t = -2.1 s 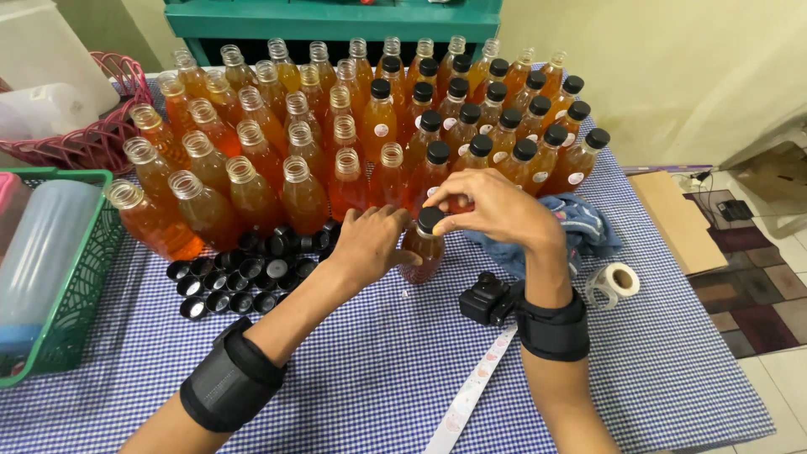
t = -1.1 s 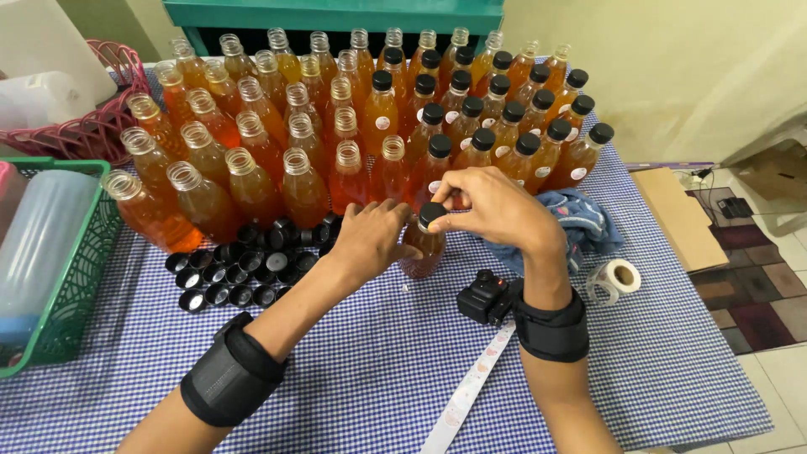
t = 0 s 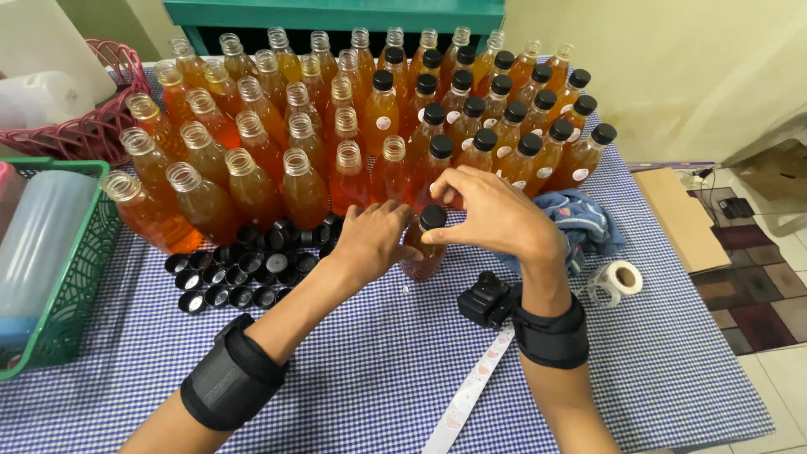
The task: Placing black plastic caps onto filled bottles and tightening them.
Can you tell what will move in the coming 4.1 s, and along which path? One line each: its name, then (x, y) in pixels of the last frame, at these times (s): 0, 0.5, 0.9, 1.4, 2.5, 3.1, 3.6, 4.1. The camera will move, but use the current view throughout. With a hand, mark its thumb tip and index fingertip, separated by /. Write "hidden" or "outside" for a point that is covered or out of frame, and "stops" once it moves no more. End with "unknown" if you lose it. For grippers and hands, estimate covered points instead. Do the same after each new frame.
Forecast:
white sticker roll with trailing strip: (619, 279) (619, 279) (619, 279) (619, 279) (646, 287) (631, 283) (627, 281) (638, 273)
left hand: (415, 259)/(407, 226) (415, 258)/(408, 220) (415, 258)/(408, 216) (417, 258)/(405, 217) (471, 377)/(451, 348) (520, 329)/(522, 285) (548, 302)/(567, 264) (555, 278)/(570, 243)
right hand: (429, 238)/(441, 199) (435, 239)/(429, 195) (435, 236)/(436, 204) (440, 227)/(436, 188) (537, 307)/(536, 296) (619, 196)/(626, 193) (612, 217)/(618, 210) (619, 216)/(619, 205)

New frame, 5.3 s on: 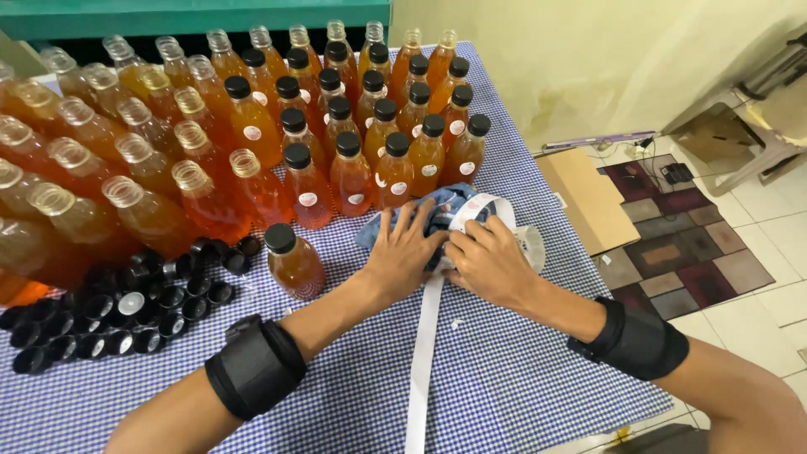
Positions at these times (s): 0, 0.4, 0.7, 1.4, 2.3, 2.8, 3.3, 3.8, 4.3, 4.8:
white sticker roll with trailing strip: (527, 248) (529, 243) (528, 246) (525, 241) (499, 245) (493, 268) stops
small round white sticker: hidden hidden hidden hidden (386, 292) (317, 314) (293, 286) (286, 298) (292, 290) (291, 292)
left hand: (429, 279)/(446, 234) (438, 273)/(430, 238) (435, 272)/(426, 262) (430, 268)/(423, 260) (377, 300)/(377, 287) (311, 325)/(304, 312) (291, 306)/(277, 280) (282, 307)/(275, 294) stops
right hand: (451, 277)/(456, 252) (452, 278)/(458, 259) (447, 277)/(455, 258) (456, 267)/(463, 260) (401, 298)/(391, 286) (326, 310)/(319, 292) (303, 296)/(301, 285) (296, 304)/(297, 279) (301, 296)/(304, 285) (302, 303)/(305, 283)

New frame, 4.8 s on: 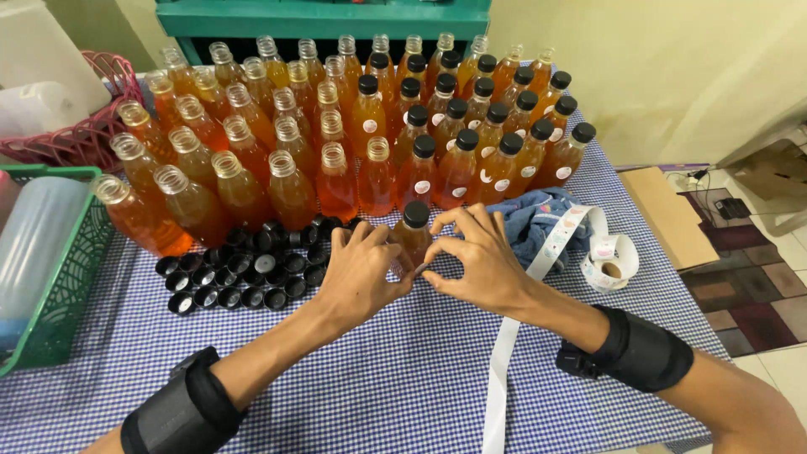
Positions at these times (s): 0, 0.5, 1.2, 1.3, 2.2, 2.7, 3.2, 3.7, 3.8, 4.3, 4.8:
small round white sticker: (417, 271) (417, 273) (417, 263) (416, 261) (415, 256) (414, 253) (413, 256) (410, 250) stops
blue cloth: (530, 222) (530, 222) (530, 222) (530, 222) (530, 222) (530, 222) (534, 222) (507, 236) (503, 237) (495, 241) (493, 246)
left hand: (407, 286)/(400, 273) (405, 285)/(400, 270) (391, 266)/(383, 220) (395, 270)/(391, 211) (410, 267)/(388, 227) (417, 259)/(386, 227) (422, 234)/(411, 194) (418, 226)/(422, 188) stops
right hand: (429, 281)/(433, 263) (428, 276)/(430, 266) (426, 271)/(429, 262) (425, 268)/(426, 259) (424, 263)/(431, 255) (448, 235)/(461, 222) (466, 243)/(461, 227) (444, 227)/(448, 213) (437, 233)/(442, 221) (439, 254)/(437, 243) (443, 256)/(440, 248)

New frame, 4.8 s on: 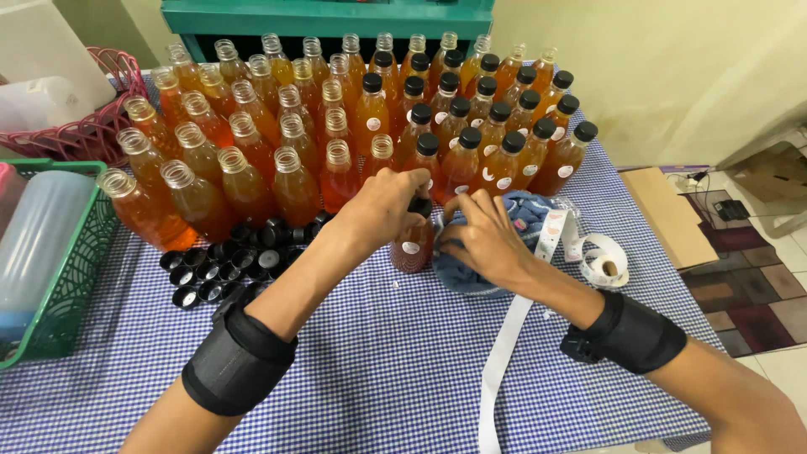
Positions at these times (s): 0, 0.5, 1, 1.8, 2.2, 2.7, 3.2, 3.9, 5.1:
bottle of amber drink: (412, 242) (411, 245) (415, 243) (421, 240) (422, 243) (422, 241) (423, 240) (416, 239) (375, 59)
black plastic cap: (421, 207) (422, 209) (425, 207) (433, 207) (433, 208) (433, 207) (434, 204) (422, 203) outside
small round white sticker: (410, 247) (410, 248) (415, 248) (426, 245) (428, 247) (429, 245) (436, 242) (430, 242) (375, 70)
blue cloth: (497, 242) (498, 240) (500, 243) (503, 237) (502, 244) (503, 243) (502, 244) (481, 250) (481, 250)
left hand: (418, 222)/(423, 186) (420, 224)/(426, 188) (425, 224)/(423, 190) (417, 211)/(419, 203) (414, 209)/(418, 199) (417, 209)/(417, 196) (419, 210)/(416, 195) (410, 219)/(404, 190) (351, 11)/outside
right hand: (447, 252)/(444, 244) (441, 230)/(439, 216) (452, 244)/(454, 229) (455, 241)/(455, 227) (451, 262)/(450, 248) (450, 252)/(454, 243) (447, 258)/(443, 247) (432, 230)/(424, 187) (413, 13)/outside

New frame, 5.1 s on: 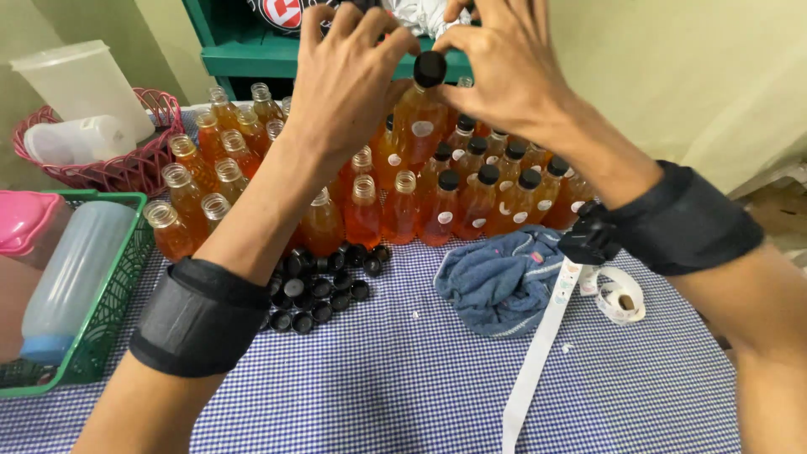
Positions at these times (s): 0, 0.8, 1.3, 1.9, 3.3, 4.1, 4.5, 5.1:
bottle of amber drink: (420, 119) (400, 162) (404, 168) (401, 187) stops
black plastic cap: (430, 68) (402, 146) (406, 149) stops
small round white sticker: (422, 129) hidden hidden hidden (402, 194) stops
bottle of red-orange drink: (401, 209) (401, 209) (401, 209) (400, 215) (417, 297) (412, 293) (414, 296) (417, 298)
left hand: (404, 79)/(403, 47) (388, 156)/(383, 144) (397, 185)/(392, 161) (401, 189)/(389, 169) (389, 304)/(388, 276) (298, 310)/(293, 282) (303, 303)/(303, 280) (430, 275)/(424, 238)
right hand: (456, 82)/(451, 64) (428, 140)/(422, 124) (419, 164)/(422, 141) (416, 194)/(413, 171) (429, 289)/(432, 257) (430, 287)/(429, 258) (430, 290)/(430, 261) (439, 279)/(439, 242)

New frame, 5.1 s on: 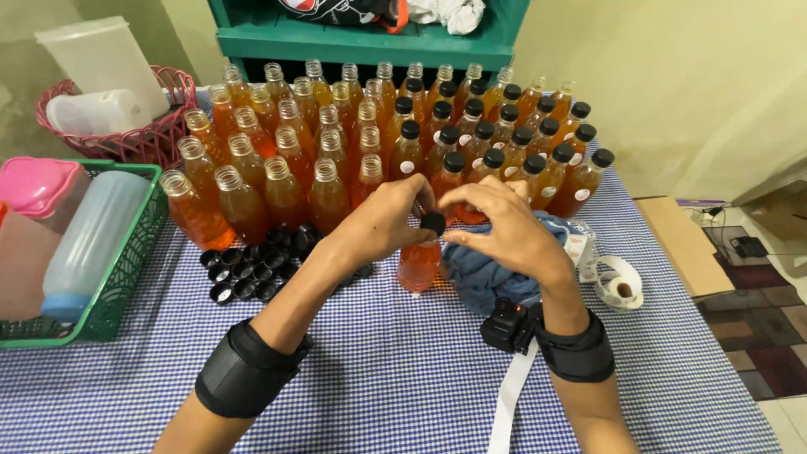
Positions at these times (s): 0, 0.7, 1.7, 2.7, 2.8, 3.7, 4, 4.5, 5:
left hand: (434, 240)/(428, 204) (421, 278)/(407, 233) (421, 276)/(404, 257) (421, 276)/(412, 248) stops
right hand: (442, 243)/(443, 207) (436, 243)/(426, 213) (427, 245)/(435, 215) (434, 244)/(423, 217) (435, 242)/(424, 216) (432, 244)/(427, 215) (428, 246)/(431, 212) (433, 247)/(423, 216) (435, 244)/(437, 215)

